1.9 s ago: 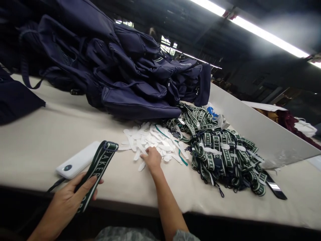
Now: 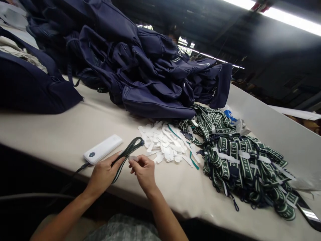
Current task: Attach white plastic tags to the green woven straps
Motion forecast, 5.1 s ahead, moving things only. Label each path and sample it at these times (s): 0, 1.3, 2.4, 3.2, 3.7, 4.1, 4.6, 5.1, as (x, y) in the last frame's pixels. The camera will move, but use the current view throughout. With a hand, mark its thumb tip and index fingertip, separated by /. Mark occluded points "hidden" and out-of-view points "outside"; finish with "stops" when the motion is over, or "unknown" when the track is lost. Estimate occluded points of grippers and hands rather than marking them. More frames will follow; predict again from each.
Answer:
green woven strap with white lettering: (124, 156) (122, 153) (118, 147) (121, 165) (127, 164) (124, 160) (122, 155) (117, 155)
white plastic tag: (132, 159) (127, 155) hidden (125, 159) (125, 161) (133, 161) (129, 159) (124, 158)
left hand: (126, 158)/(125, 157) (123, 153)/(124, 153) (125, 147)/(129, 140) (111, 152)/(116, 155) (125, 166)/(128, 159) unknown
right hand: (130, 160)/(133, 165) (124, 159)/(127, 151) (121, 153)/(126, 153) (122, 176)/(124, 185) (133, 177)/(130, 186) (133, 162)/(140, 159) (130, 163)/(127, 152) (123, 162)/(126, 151)

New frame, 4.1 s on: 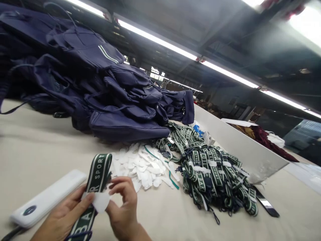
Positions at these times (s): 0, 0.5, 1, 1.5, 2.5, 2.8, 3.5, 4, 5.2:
green woven strap with white lettering: (87, 203) (83, 196) (76, 199) (85, 206) (96, 207) (100, 207) (94, 203) (87, 224) (83, 222)
white plastic tag: (99, 201) (93, 200) (87, 200) (93, 207) (106, 201) (104, 184) (108, 227) (92, 201) (79, 210)
right hand: (99, 202)/(110, 195) (94, 206)/(92, 191) (84, 207)/(90, 190) (99, 197)/(103, 199) (112, 198)/(115, 200) (100, 197)/(106, 199) (93, 200)/(101, 201) (93, 206)/(94, 211) (100, 213)/(90, 224)

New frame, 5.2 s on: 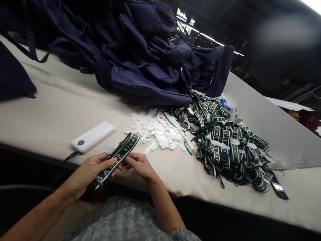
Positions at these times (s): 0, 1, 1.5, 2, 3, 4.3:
green woven strap with white lettering: (115, 159) hidden hidden (136, 154) (118, 157) (120, 160)
white plastic tag: (111, 151) hidden hidden (133, 147) (124, 161) (119, 150)

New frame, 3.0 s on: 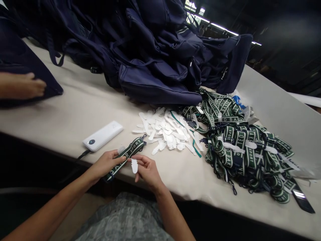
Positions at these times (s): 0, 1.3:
white plastic tag: (131, 161) (127, 150)
left hand: (131, 157)/(130, 158) (128, 149)/(126, 152)
right hand: (134, 165)/(131, 160) (127, 152)/(131, 155)

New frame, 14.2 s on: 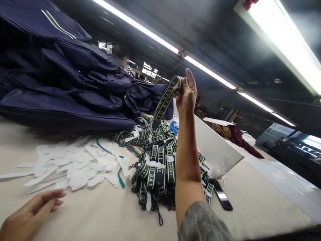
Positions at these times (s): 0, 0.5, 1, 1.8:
green woven strap with white lettering: (166, 99) (132, 92) (50, 14) outside
right hand: (184, 77)/(188, 68) (159, 36)/(152, 3) (88, 112)/(82, 122) (9, 147)/(26, 153)

